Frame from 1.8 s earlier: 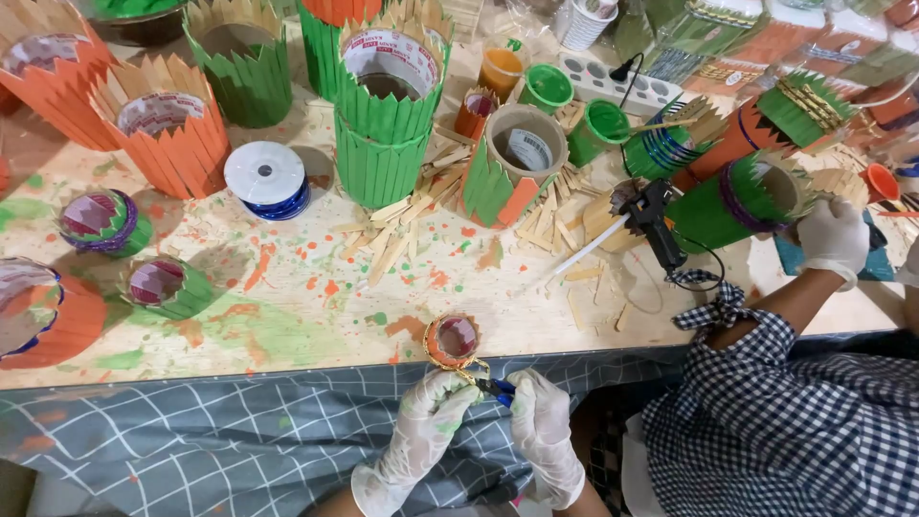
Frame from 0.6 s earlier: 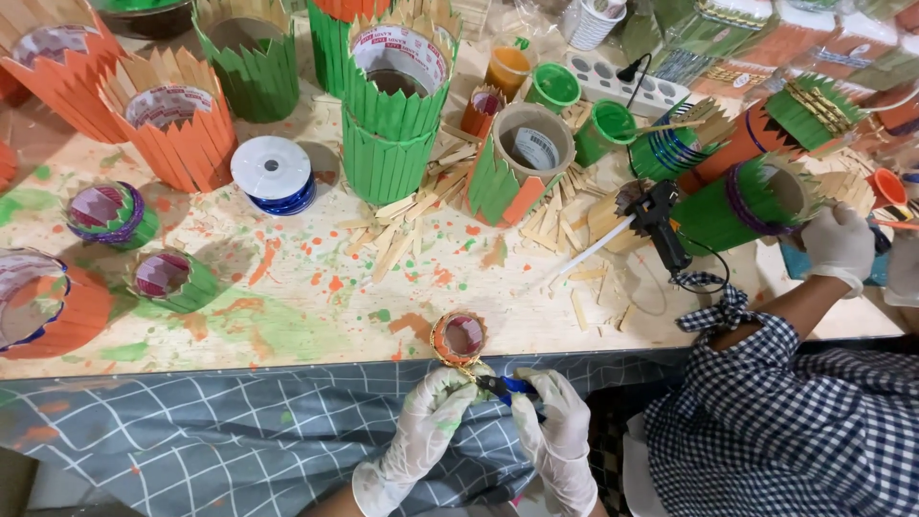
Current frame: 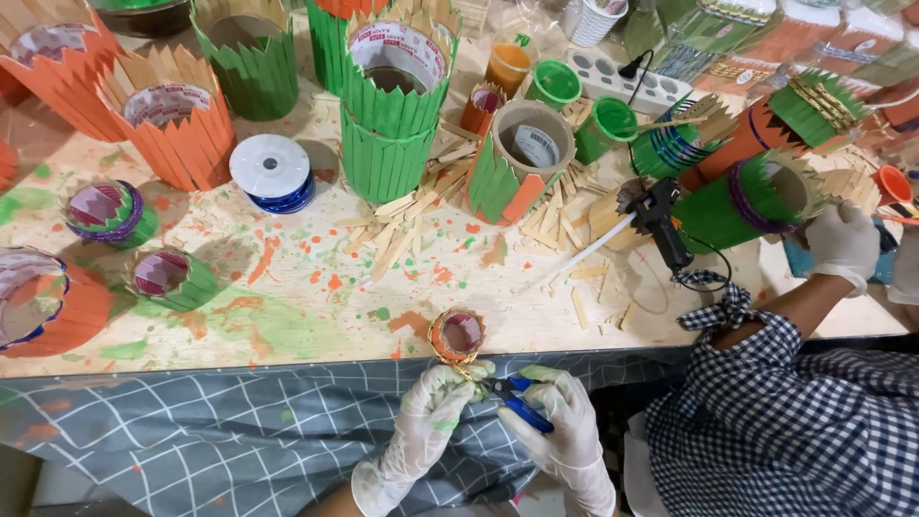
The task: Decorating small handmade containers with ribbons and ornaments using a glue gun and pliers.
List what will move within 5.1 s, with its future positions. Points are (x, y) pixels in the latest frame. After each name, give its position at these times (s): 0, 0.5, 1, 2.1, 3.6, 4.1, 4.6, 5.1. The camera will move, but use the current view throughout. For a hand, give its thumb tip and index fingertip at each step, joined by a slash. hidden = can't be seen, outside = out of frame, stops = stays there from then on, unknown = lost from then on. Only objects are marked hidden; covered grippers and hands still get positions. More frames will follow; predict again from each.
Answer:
right hand: (498, 412)/(528, 397) (493, 412)/(519, 396) (491, 408)/(517, 394) (484, 398)/(514, 381) (487, 402)/(515, 366) (489, 397)/(514, 369) (488, 401)/(513, 375) (496, 398)/(513, 376)

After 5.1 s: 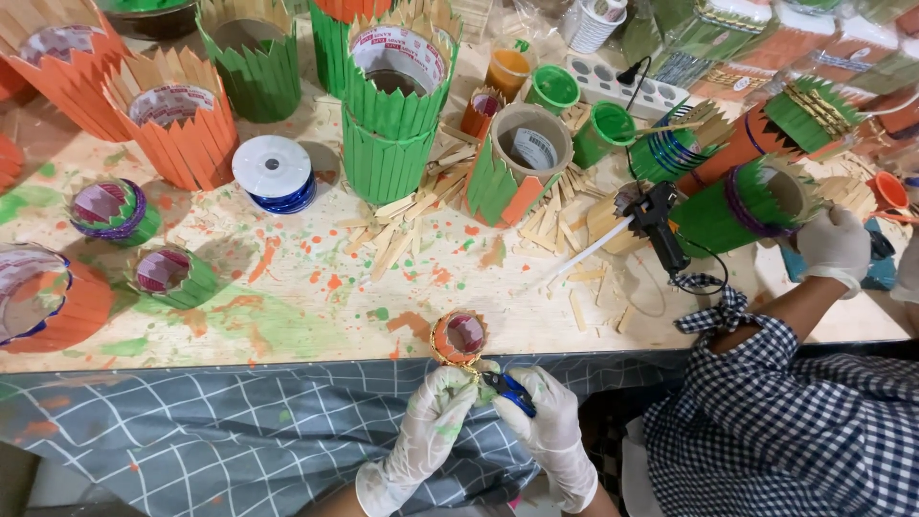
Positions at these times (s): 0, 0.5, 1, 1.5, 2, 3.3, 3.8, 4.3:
right hand: (493, 398)/(510, 377) (495, 401)/(514, 374) (495, 407)/(525, 390) (504, 408)/(533, 412) (504, 410)/(539, 415) (489, 402)/(518, 407) (484, 413)/(522, 403) (487, 405)/(508, 368)

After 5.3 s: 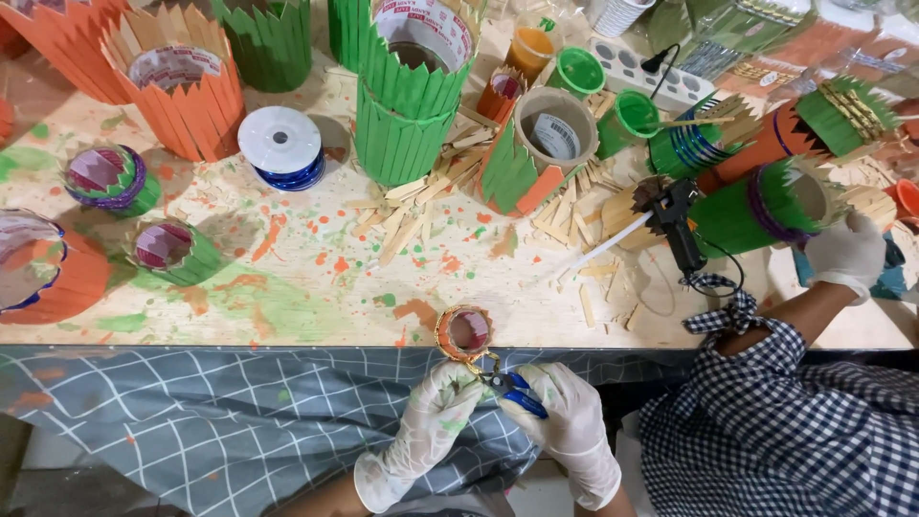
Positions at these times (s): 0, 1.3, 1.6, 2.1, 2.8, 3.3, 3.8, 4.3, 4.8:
right hand: (498, 400)/(520, 375) (501, 397)/(528, 362) (501, 395)/(522, 370) (505, 395)/(529, 370) (504, 395)/(529, 359) (505, 400)/(520, 374) (515, 395)/(522, 411) (501, 394)/(523, 360) (509, 396)/(518, 366)

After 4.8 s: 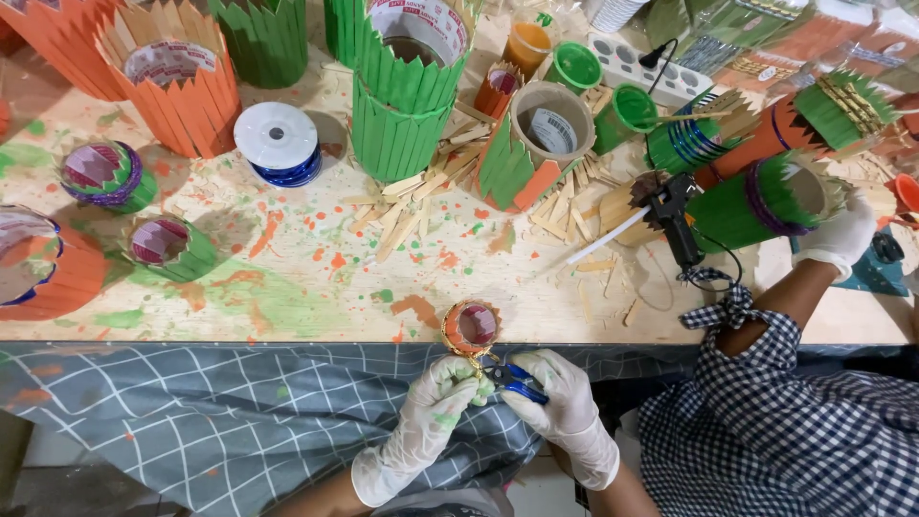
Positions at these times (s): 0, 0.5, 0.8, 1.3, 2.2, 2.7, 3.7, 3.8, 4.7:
gold ribbon: (477, 363) (476, 378) stops
right hand: (504, 393)/(514, 363) (502, 399)/(505, 376) (508, 399)/(519, 374) (506, 400)/(507, 382) (514, 406)/(533, 395) (511, 403)/(529, 391) (512, 411)/(524, 360) (510, 411)/(522, 361) (504, 401)/(519, 384)

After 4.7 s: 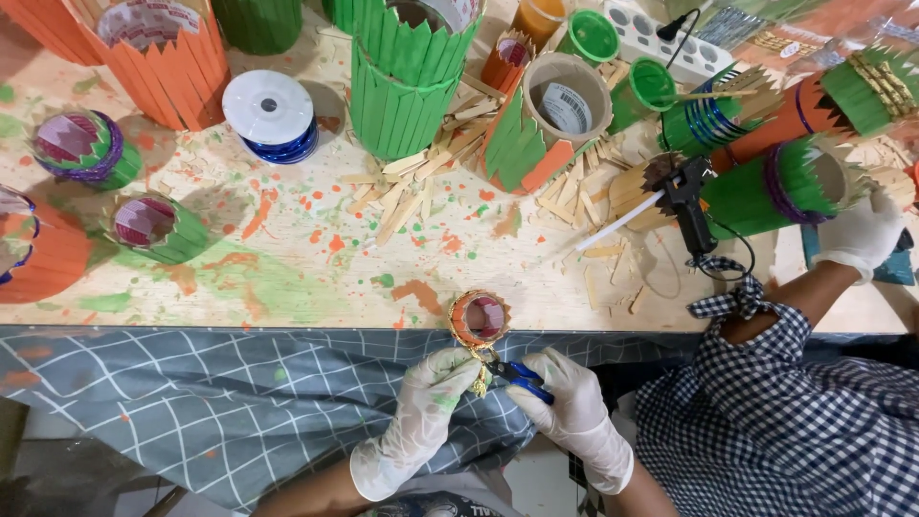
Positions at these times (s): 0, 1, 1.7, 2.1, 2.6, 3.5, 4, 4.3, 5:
blue-handled cutting pliers: (521, 376) (575, 318) (572, 285) stops
small orange craft-stick container: (480, 316) (478, 312) (476, 308) (479, 312) (475, 305) (482, 295) (495, 312) (492, 305) (490, 299)
gold ribbon: (480, 371) (476, 359) (472, 340) (477, 337) (476, 330) (485, 331) (502, 303) (505, 306) (481, 306)
left hand: (477, 373)/(475, 355) (467, 365)/(475, 362) (454, 380)/(452, 342) (453, 348)/(458, 346) (429, 335)/(442, 311) (452, 353)/(466, 331) (485, 323)/(489, 304) (485, 331)/(497, 307) (485, 323)/(490, 306)
right hand: (507, 391)/(522, 373) (557, 330)/(593, 311) (548, 342)/(565, 324) (493, 344)/(498, 338) (510, 337)/(514, 328) (494, 356)/(497, 344) (516, 309)/(542, 305) (515, 299)/(521, 297) (497, 302)/(514, 310)

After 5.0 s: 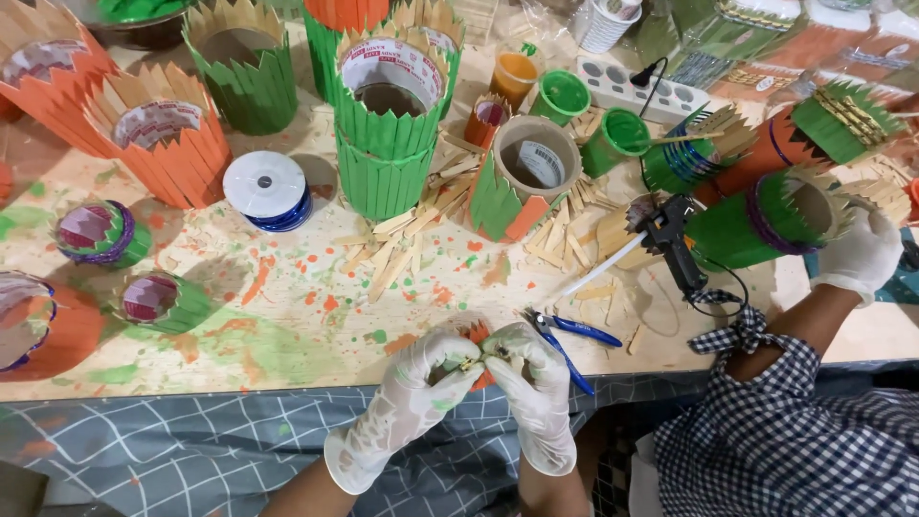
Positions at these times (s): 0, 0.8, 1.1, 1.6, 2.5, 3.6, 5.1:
small orange craft-stick container: (478, 356) (480, 357) (477, 358) (479, 356) (485, 368) (489, 367) (497, 380)
gold ribbon: (470, 363) (468, 360) (472, 355) (481, 354) (483, 354) (488, 353) (500, 359)
left hand: (476, 379)/(479, 363) (468, 368)/(474, 355) (467, 368)/(474, 349) (474, 372)/(477, 338) (472, 370)/(480, 353) (482, 367)/(486, 340) (485, 369)/(497, 335)
right hand: (485, 359)/(502, 366) (481, 355)/(487, 339) (482, 361)/(483, 341) (489, 357)/(494, 345) (495, 356)/(493, 351) (496, 355)/(494, 338) (512, 351)/(519, 355)

